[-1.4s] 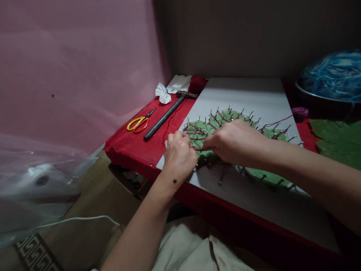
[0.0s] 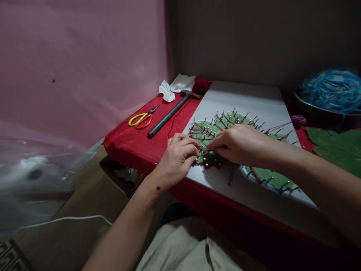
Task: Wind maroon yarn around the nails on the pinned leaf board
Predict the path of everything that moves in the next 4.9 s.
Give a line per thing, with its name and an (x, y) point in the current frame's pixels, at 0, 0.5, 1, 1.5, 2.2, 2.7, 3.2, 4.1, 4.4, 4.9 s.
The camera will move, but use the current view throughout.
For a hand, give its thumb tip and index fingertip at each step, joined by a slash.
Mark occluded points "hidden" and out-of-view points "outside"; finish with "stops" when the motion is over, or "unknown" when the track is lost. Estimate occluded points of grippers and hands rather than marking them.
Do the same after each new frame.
maroon yarn strand: (205, 147) (207, 150) (207, 150) (198, 141) (183, 140) (188, 143) (191, 147) (197, 148) (196, 148) (189, 141)
left hand: (197, 154)/(200, 159) (196, 156)/(199, 163) (196, 155)/(198, 161) (190, 144)/(193, 148) (178, 141)/(180, 145) (180, 141)/(185, 143) (184, 145)/(189, 141) (182, 145)/(188, 142) (189, 148)/(190, 151) (179, 142)/(178, 148)
right hand: (219, 147)/(212, 153) (221, 152)/(213, 157) (222, 153)/(218, 158) (210, 137)/(208, 141) (191, 134)/(189, 138) (200, 140)/(197, 146) (205, 148)/(204, 155) (218, 152)/(212, 159) (214, 149)/(208, 156) (202, 135)/(197, 139)

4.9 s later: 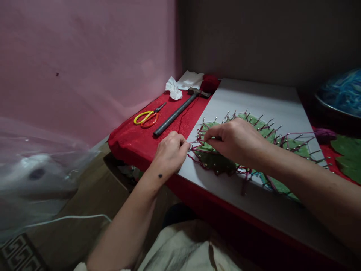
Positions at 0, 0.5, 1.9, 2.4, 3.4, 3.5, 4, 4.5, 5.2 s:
maroon yarn strand: (197, 144) (208, 152) (216, 153) (218, 152) stops
left hand: (187, 143)/(185, 150) (187, 139)/(191, 140) (204, 149)/(203, 153) (207, 150)/(211, 152) (209, 150)/(215, 149) (208, 150)/(213, 150) (209, 149)/(214, 150) (208, 149)/(216, 150) (206, 150)/(210, 152)
right hand: (213, 138)/(206, 141) (234, 155)/(229, 163) (238, 159)/(226, 162) (236, 155)/(226, 157) (235, 153)/(233, 159) (235, 153)/(234, 158) (236, 152)/(235, 157) (235, 150)/(233, 154) (233, 145)/(231, 150)

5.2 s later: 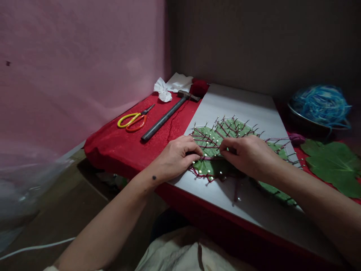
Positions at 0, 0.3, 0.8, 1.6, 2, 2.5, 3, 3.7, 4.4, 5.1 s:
maroon yarn strand: (212, 157) (212, 159) (204, 152) (206, 157) (205, 158) (210, 159) (211, 157) (210, 158) (216, 159) (226, 158)
left hand: (199, 156)/(203, 158) (199, 156)/(202, 159) (195, 156)/(199, 163) (198, 154)/(206, 156) (195, 157)/(201, 161) (193, 157)/(205, 159) (194, 157)/(204, 159) (192, 157)/(205, 157) (206, 164)/(208, 166) (203, 162)/(211, 164)
right hand: (225, 150)/(222, 155) (228, 160)/(225, 167) (210, 144)/(207, 147) (221, 164)/(209, 162) (224, 165)/(210, 164) (224, 160)/(216, 162) (222, 151)/(219, 157) (225, 161)/(219, 165) (229, 165)/(222, 167) (239, 154)/(240, 161)

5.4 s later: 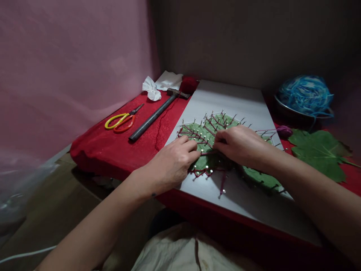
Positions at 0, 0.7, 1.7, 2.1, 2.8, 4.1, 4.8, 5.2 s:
maroon yarn strand: (209, 152) (212, 153) (219, 151) (218, 148) (201, 136) (206, 142) stops
left hand: (190, 158)/(201, 160) (193, 154)/(207, 153) (210, 160)/(213, 159) (199, 150)/(211, 150) (187, 135)/(196, 136) (194, 140)/(204, 143) (189, 134)/(201, 135) (184, 131)/(195, 131)
right hand: (216, 143)/(220, 149) (226, 157)/(222, 159) (230, 157)/(226, 160) (223, 139)/(221, 144) (208, 134)/(211, 141) (216, 145)/(209, 150) stops

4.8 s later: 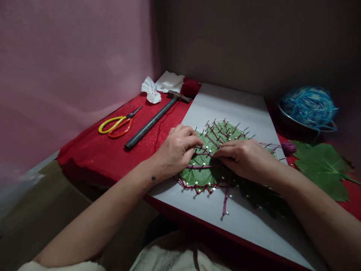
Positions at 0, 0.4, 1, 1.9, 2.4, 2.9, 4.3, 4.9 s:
maroon yarn strand: (208, 154) (209, 155) (212, 155) (199, 144) (199, 143) (201, 143) (203, 140) (206, 147)
left hand: (191, 145)/(203, 146) (186, 142)/(198, 142) (184, 142)/(198, 142) (182, 140)/(195, 140) (194, 148)/(197, 154) (198, 149)/(199, 150) (204, 151)/(204, 152) (193, 147)/(193, 151)
right hand: (221, 157)/(213, 161) (222, 156)/(214, 160) (221, 154)/(216, 157) (207, 149)/(210, 155) (205, 150)/(207, 155) (205, 146)/(207, 151) (209, 141)/(208, 144) (217, 146)/(213, 151)

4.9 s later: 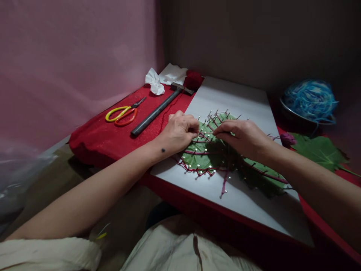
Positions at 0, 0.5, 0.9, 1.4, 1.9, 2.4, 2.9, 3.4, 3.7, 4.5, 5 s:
maroon yarn strand: (208, 135) (206, 137) (206, 138) (207, 138) (206, 139) (205, 142) (210, 146) (211, 146) (212, 141) (207, 145) (210, 152)
left hand: (196, 134)/(195, 138) (193, 134)/(195, 141) (192, 134)/(193, 141) (195, 135)/(194, 141) (190, 135)/(194, 141) (191, 135)/(195, 143) (194, 134)/(200, 137) (203, 145)/(203, 151) (198, 144)/(200, 151) (193, 143)/(193, 151) (193, 145)/(190, 152)
right hand: (218, 134)/(214, 138) (218, 137)/(212, 141) (218, 138)/(212, 143) (220, 138)/(214, 143) (218, 139)/(213, 144) (222, 146)/(213, 148) (226, 152)/(219, 157) (222, 147)/(214, 151) (220, 131)/(215, 135) (214, 141)/(211, 145) (226, 146)/(220, 152)

